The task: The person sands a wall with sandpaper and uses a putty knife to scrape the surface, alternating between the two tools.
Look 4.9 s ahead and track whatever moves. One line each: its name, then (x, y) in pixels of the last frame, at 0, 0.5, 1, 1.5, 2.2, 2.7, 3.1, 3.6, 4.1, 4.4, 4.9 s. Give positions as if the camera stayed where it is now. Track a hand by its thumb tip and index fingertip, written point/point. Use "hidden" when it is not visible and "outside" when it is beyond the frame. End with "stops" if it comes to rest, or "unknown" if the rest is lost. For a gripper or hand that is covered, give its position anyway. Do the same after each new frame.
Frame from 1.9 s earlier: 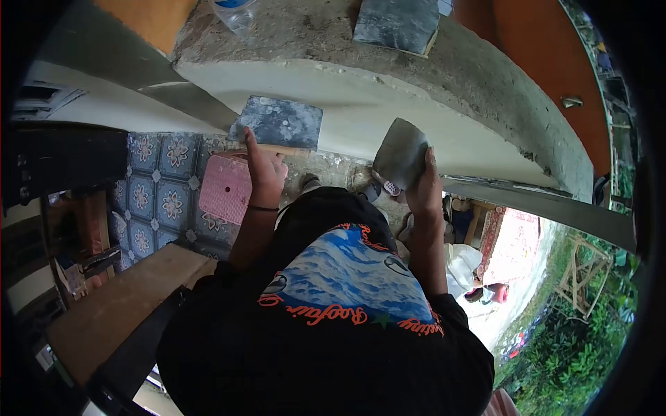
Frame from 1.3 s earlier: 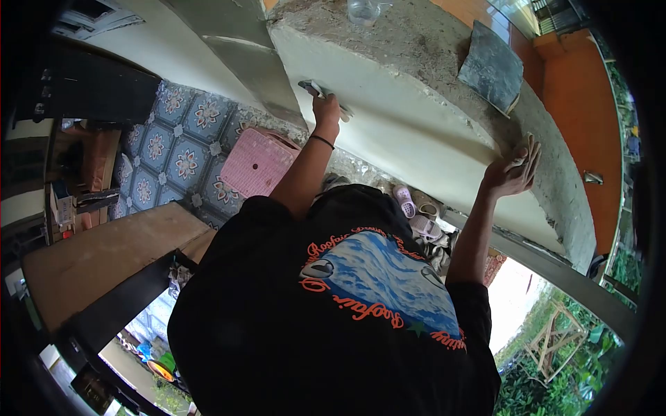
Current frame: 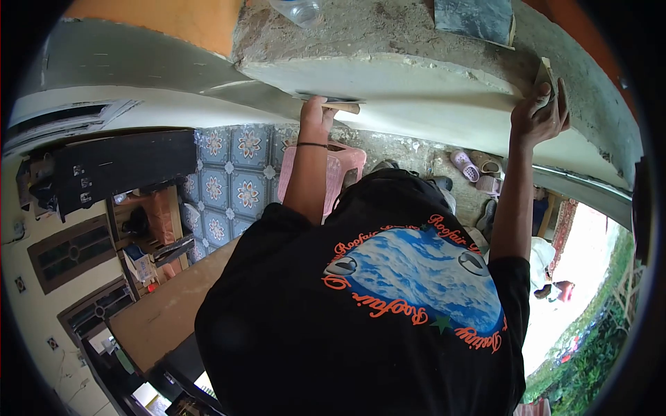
wide blue-grey putty knife: (332, 102) (336, 104) (319, 99) (298, 90) (284, 80) (288, 83) (299, 83) (263, 74) (301, 81) (328, 85) (316, 78)
left hand: (327, 97)/(324, 88) (332, 99)/(327, 86) (321, 94)/(313, 84) (310, 85)/(305, 74) (303, 83)/(267, 78) (310, 87)/(272, 79) (318, 87)/(276, 76) (286, 77)/(246, 72) (319, 86)/(280, 73) (347, 94)/(306, 78) (339, 85)/(292, 69)

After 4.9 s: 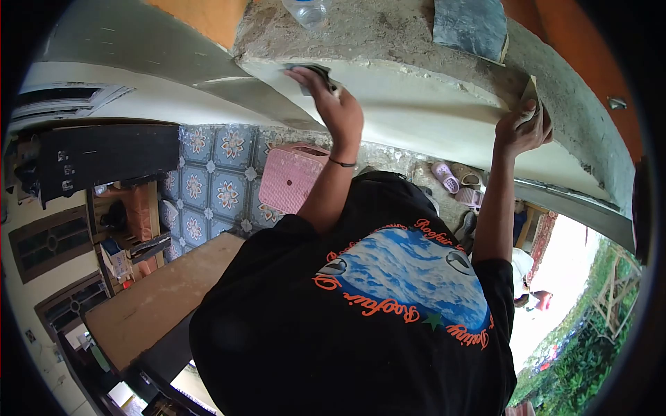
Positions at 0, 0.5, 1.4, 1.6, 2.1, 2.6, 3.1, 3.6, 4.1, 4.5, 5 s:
wide blue-grey putty knife: (314, 79) (326, 78) (341, 87) (282, 84) (326, 103) (343, 115) (329, 113) (324, 114) (320, 114) (323, 109) (304, 100)
left hand: (335, 87)/(292, 68) (352, 83)/(302, 63) (359, 96)/(317, 72) (310, 84)/(271, 78) (334, 100)/(325, 89) (343, 110)/(335, 98) (324, 109)/(324, 104) (323, 106)/(321, 99) (316, 109)/(316, 103) (321, 106)/(307, 101) (315, 106)/(293, 93)

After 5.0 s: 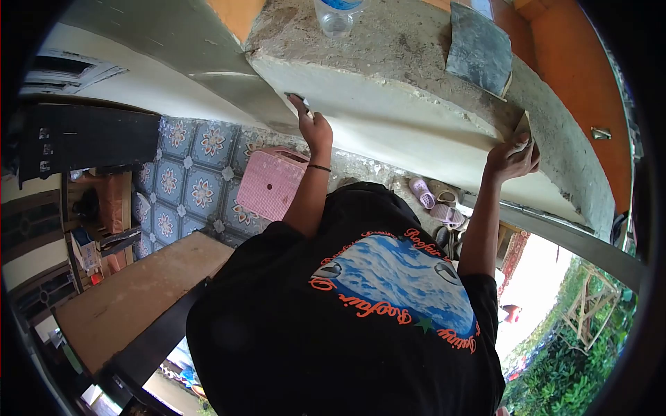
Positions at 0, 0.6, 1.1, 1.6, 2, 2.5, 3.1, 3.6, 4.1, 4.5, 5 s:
wide blue-grey putty knife: (304, 106) (291, 92) (334, 117) (357, 114) (353, 117) (347, 118) (397, 119) (436, 155) (429, 147) (429, 140) (423, 144)
grey sandpaper sheet: (522, 132) (522, 132) (522, 132) (522, 132) (522, 133) (525, 153) (492, 218) (502, 221) (506, 219) (508, 211) (511, 206)
left hand: (314, 114)/(293, 98) (306, 99)/(278, 83) (342, 117)/(316, 110) (374, 125)/(340, 103) (363, 127)/(338, 104) (357, 124)/(330, 116) (416, 134)/(383, 112) (444, 157)/(438, 144) (437, 143)/(435, 136) (444, 150)/(420, 133) (434, 151)/(408, 139)
right hand: (524, 135)/(527, 126) (524, 133)/(526, 127) (524, 136)/(526, 127) (523, 134)/(527, 126) (523, 137)/(525, 129) (529, 160)/(525, 147) (501, 217)/(496, 219) (510, 223)/(504, 221) (514, 221)/(509, 218) (517, 217)/(510, 211) (523, 209)/(517, 202)

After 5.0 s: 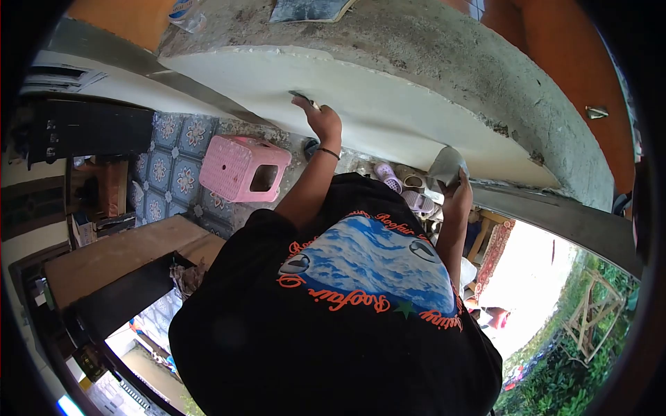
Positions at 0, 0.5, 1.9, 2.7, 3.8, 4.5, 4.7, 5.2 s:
wide blue-grey putty knife: (309, 102) (276, 77) (292, 98) (289, 103) (339, 110) (340, 101) (374, 123) (376, 117)
grey sandpaper sheet: (446, 167) (452, 173) (448, 171) (448, 170) (448, 172) (446, 176) (451, 181) (452, 176)
left hand: (322, 107)/(292, 99) (300, 78)/(263, 68) (314, 106)/(282, 92) (307, 114)/(279, 95) (358, 127)/(344, 97) (333, 102)/(306, 85) (368, 131)/(350, 105) (384, 129)/(362, 97)
right hand: (463, 170)/(456, 164) (468, 180)/(462, 173) (465, 176)/(457, 170) (460, 174)/(458, 167) (462, 176)/(455, 171) (456, 183)/(456, 176) (463, 190)/(461, 183) (467, 183)/(462, 178)

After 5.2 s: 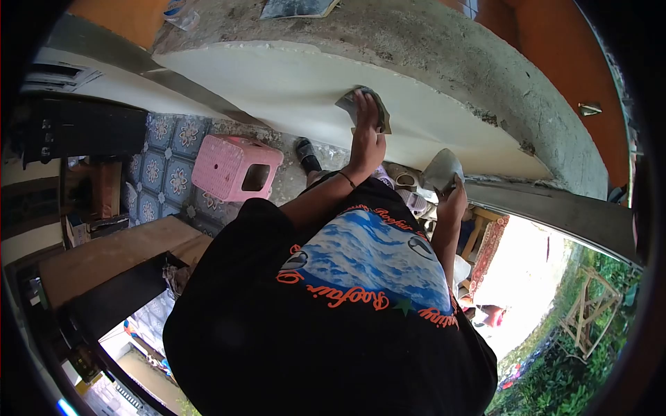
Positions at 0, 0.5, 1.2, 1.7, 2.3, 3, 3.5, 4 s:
wide blue-grey putty knife: (364, 109) (392, 110) (309, 108) (325, 116) (349, 128) (279, 60) (268, 53) (266, 54)
grey sandpaper sheet: (442, 171) (441, 172) (444, 167) (445, 174) (440, 175) (417, 153) (406, 123) (423, 111)
left hand: (372, 121)/(350, 89) (377, 116)/(351, 86) (303, 119)/(277, 112) (318, 126)/(302, 108) (333, 147)/(335, 112) (262, 53)/(266, 58) (257, 28)/(266, 17) (256, 24)/(260, 10)
right hand: (458, 176)/(453, 172) (452, 181)/(450, 174) (462, 172)/(457, 167) (444, 188)/(456, 177) (452, 183)/(447, 177) (432, 156)/(430, 149) (390, 116)/(400, 122) (416, 101)/(438, 114)

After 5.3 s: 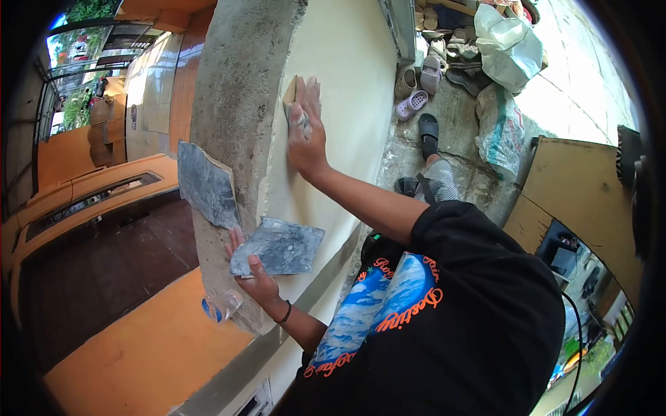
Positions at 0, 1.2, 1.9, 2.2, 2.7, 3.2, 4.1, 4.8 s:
wide blue-grey putty knife: (277, 250) (305, 91) (305, 92) (304, 94) (304, 88) (304, 87) (299, 115) (297, 123)
grey sandpaper sheet: (296, 106) (372, 46) outside outside outside outside (370, 4) (376, 34)
left hand: (249, 256)/(240, 232) (273, 76)/(243, 80) (271, 78)/(239, 81) (269, 79)/(241, 83) (269, 74)/(238, 82) (269, 73)/(238, 80) (265, 89)/(237, 104) (258, 98)/(231, 113)
right hand: (291, 107)/(301, 79) (370, 41)/(363, 49) outside outside outside outside (368, 3)/(374, 8) (368, 33)/(362, 42)

